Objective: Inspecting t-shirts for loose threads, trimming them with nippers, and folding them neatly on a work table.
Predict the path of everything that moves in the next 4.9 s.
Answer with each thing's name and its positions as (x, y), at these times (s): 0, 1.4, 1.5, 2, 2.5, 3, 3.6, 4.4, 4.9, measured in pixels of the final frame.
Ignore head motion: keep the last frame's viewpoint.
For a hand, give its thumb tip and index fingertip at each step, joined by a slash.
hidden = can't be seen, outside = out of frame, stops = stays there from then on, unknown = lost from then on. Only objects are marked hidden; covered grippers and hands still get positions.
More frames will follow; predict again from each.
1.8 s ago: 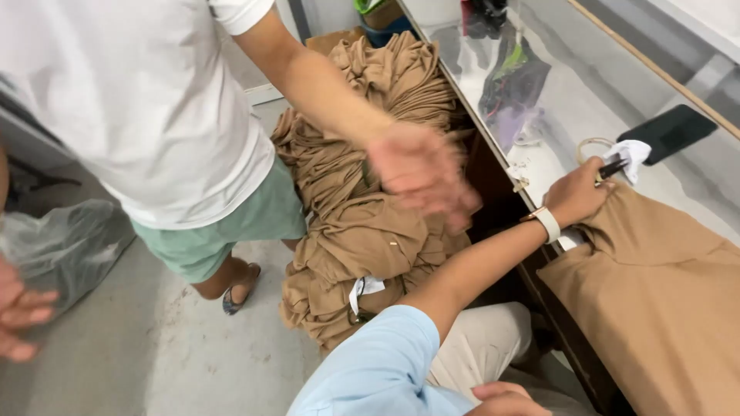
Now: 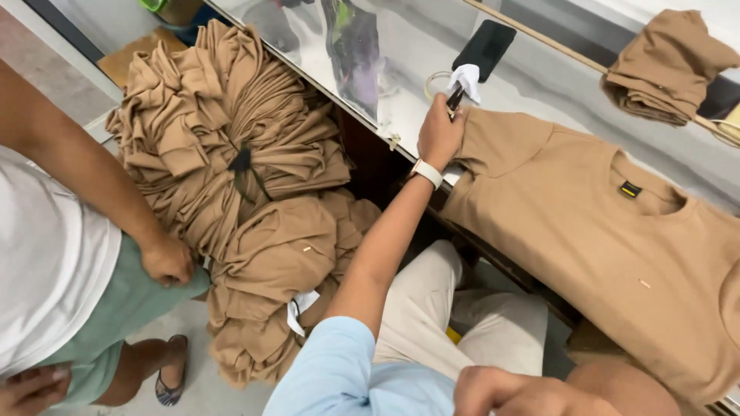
black thread nippers: (454, 102) (445, 118) (442, 120) (656, 142) (656, 179) (605, 135) (600, 125) (608, 129) (605, 142)
tan t-shirt: (607, 248) (607, 248) (607, 248) (607, 248) (610, 234) (607, 232) (615, 228) (612, 229) (607, 224)
left hand: (460, 110)/(452, 112) (451, 124)/(429, 110) (445, 127)/(434, 118) (663, 156)/(650, 146) (643, 195)/(648, 177) (592, 160)/(602, 139) (594, 146)/(603, 128) (596, 149)/(609, 136) (586, 157)/(605, 148)
right hand: outside outside/(738, 193) outside (689, 206)/(690, 209) (709, 211)/(716, 212) (703, 211)/(702, 200) (716, 215)/(710, 206) (683, 208)/(696, 209) (641, 191)/(642, 189)

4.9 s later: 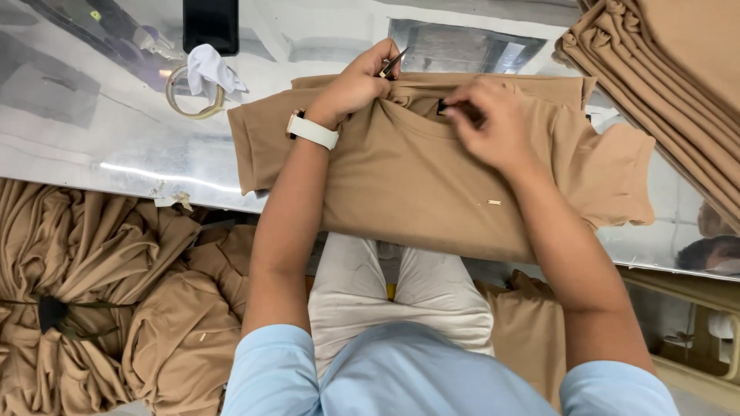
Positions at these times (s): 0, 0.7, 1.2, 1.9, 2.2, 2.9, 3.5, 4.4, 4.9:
black thread nippers: (390, 66) (409, 74) (407, 78) (422, 91) (418, 87) (442, 71) (464, 67) (472, 78) (493, 121)
left hand: (382, 92)/(393, 73) (418, 80)/(407, 73) (420, 85)/(409, 73) (425, 96)/(406, 90) (423, 89)/(400, 88) (449, 105)/(430, 71) (470, 92)/(460, 73) (492, 94)/(488, 91) (475, 105)/(496, 109)
right hand: (450, 107)/(450, 104) (455, 68)/(451, 76) (434, 100)/(438, 96) (433, 102)/(437, 98) (432, 102)/(438, 98) (504, 83)/(507, 78) (527, 87)/(514, 77) (509, 90)/(526, 49) (509, 90)/(521, 60)

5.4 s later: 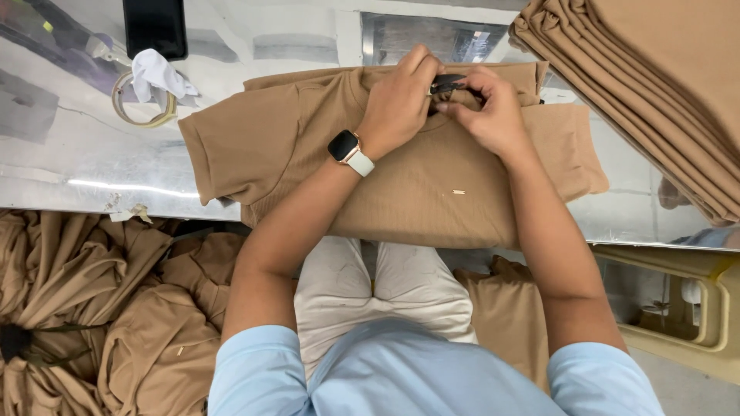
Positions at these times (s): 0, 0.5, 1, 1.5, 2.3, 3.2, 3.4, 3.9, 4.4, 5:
black thread nippers: (442, 84) (442, 94) (423, 90) (432, 91) (442, 90) (432, 79) (422, 86) (425, 97) (419, 66) (421, 67)
left hand: (422, 90)/(434, 78) (420, 91)/(425, 89) (433, 97)/(411, 89) (436, 93)/(411, 99) (422, 96)/(429, 91) (433, 90)/(424, 86) (435, 96)/(415, 83) (429, 100)/(414, 97) (437, 90)/(419, 80) (433, 84)/(421, 76)
right hand: (440, 106)/(443, 94) (440, 106)/(447, 110) (443, 107)/(448, 108) (441, 109)/(444, 110) (436, 114)/(429, 101) (436, 114)/(442, 109) (438, 113)/(438, 105) (439, 112)/(438, 106) (466, 83)/(464, 61) (466, 88)/(467, 75)

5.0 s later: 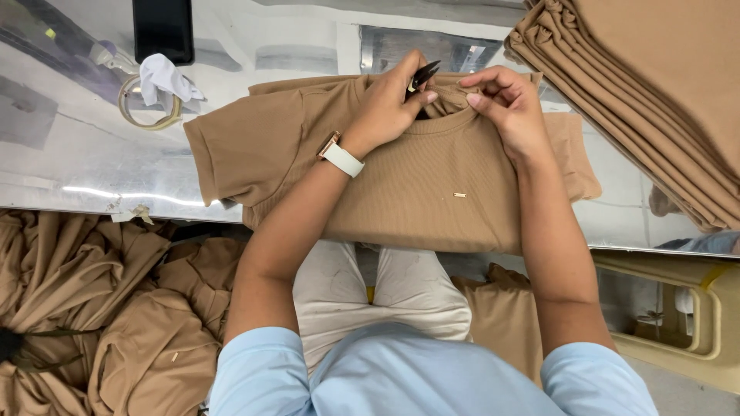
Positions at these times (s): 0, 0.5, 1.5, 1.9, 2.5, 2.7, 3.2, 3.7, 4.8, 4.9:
black thread nippers: (422, 76) (429, 77) (435, 93) (451, 114) (444, 98) (422, 80) (419, 82) (434, 104) (432, 96) (442, 103)
left hand: (434, 92)/(422, 85) (444, 85)/(440, 87) (436, 102)/(442, 96) (429, 104)/(437, 99) (422, 95)/(428, 88) (403, 90)/(421, 79) (438, 95)/(415, 78) (441, 110)/(421, 104) (427, 104)/(440, 95) (424, 106)/(440, 101)
right hand: (465, 97)/(466, 84) (459, 99)/(470, 72) (443, 115)/(450, 110) (443, 120)/(447, 113) (439, 117)/(455, 117) (441, 114)/(449, 113) stops

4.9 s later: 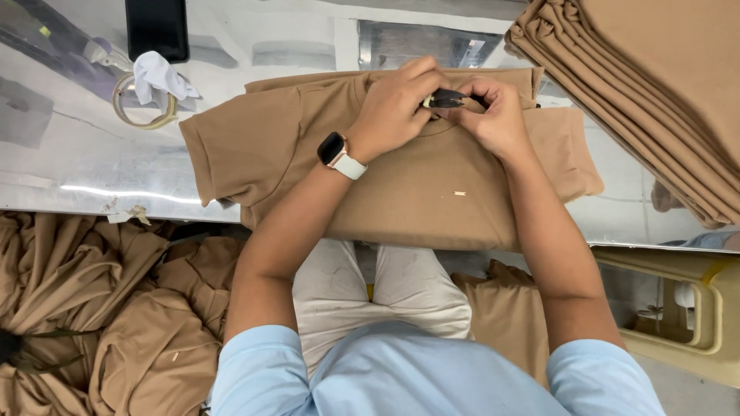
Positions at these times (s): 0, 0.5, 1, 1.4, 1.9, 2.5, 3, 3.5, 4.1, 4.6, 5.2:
black thread nippers: (442, 99) (448, 110) (418, 84) (419, 88) (417, 92) (418, 89) (428, 149) (401, 118) (359, 118) (346, 164) (281, 210)
tan t-shirt: (412, 165) (411, 166) (407, 168) (407, 168) (407, 166) (408, 167) (407, 169) (391, 172) (388, 179) (388, 190) (380, 210)
left hand: (423, 103)/(439, 97) (428, 101)/(436, 97) (446, 112)/(434, 79) (440, 106)/(430, 96) (447, 120)/(421, 91) (434, 102)/(426, 85) (416, 123)/(437, 118) (442, 93)/(434, 99) (409, 87)/(373, 97) (365, 135)/(374, 134) (337, 176)/(348, 159)
right hand: (446, 112)/(451, 106) (447, 110)/(450, 111) (445, 114)/(448, 104) (449, 113)/(460, 94) (472, 112)/(480, 91) (468, 92)/(476, 83) (517, 149)/(502, 113) (473, 143)/(453, 128) (468, 149)/(465, 135) (392, 177)/(389, 127) (367, 178)/(359, 187)

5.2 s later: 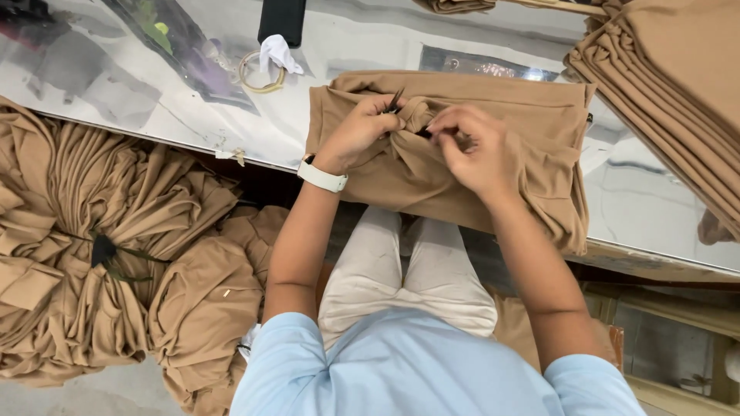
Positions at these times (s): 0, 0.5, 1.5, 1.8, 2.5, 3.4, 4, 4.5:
black thread nippers: (393, 103) (434, 182) (400, 139) (314, 146) (354, 58) (367, 60) stops
tan t-shirt: (443, 162) (457, 157) (460, 166) (469, 168) (459, 149) (456, 146) (439, 151) (442, 154)
left hand: (413, 129)/(425, 117) (429, 180)/(436, 166) (413, 137)/(415, 129) (329, 123)/(334, 110) (409, 50)/(400, 28) (466, 186)/(467, 154) (404, 146)/(386, 106) (407, 171)/(395, 169)
right hand: (437, 133)/(432, 134) (416, 144)/(416, 147) (512, 134)/(517, 116) outside (622, 136)/(638, 147) (573, 145)/(609, 127) (480, 153)/(484, 117) (436, 201)/(430, 189)

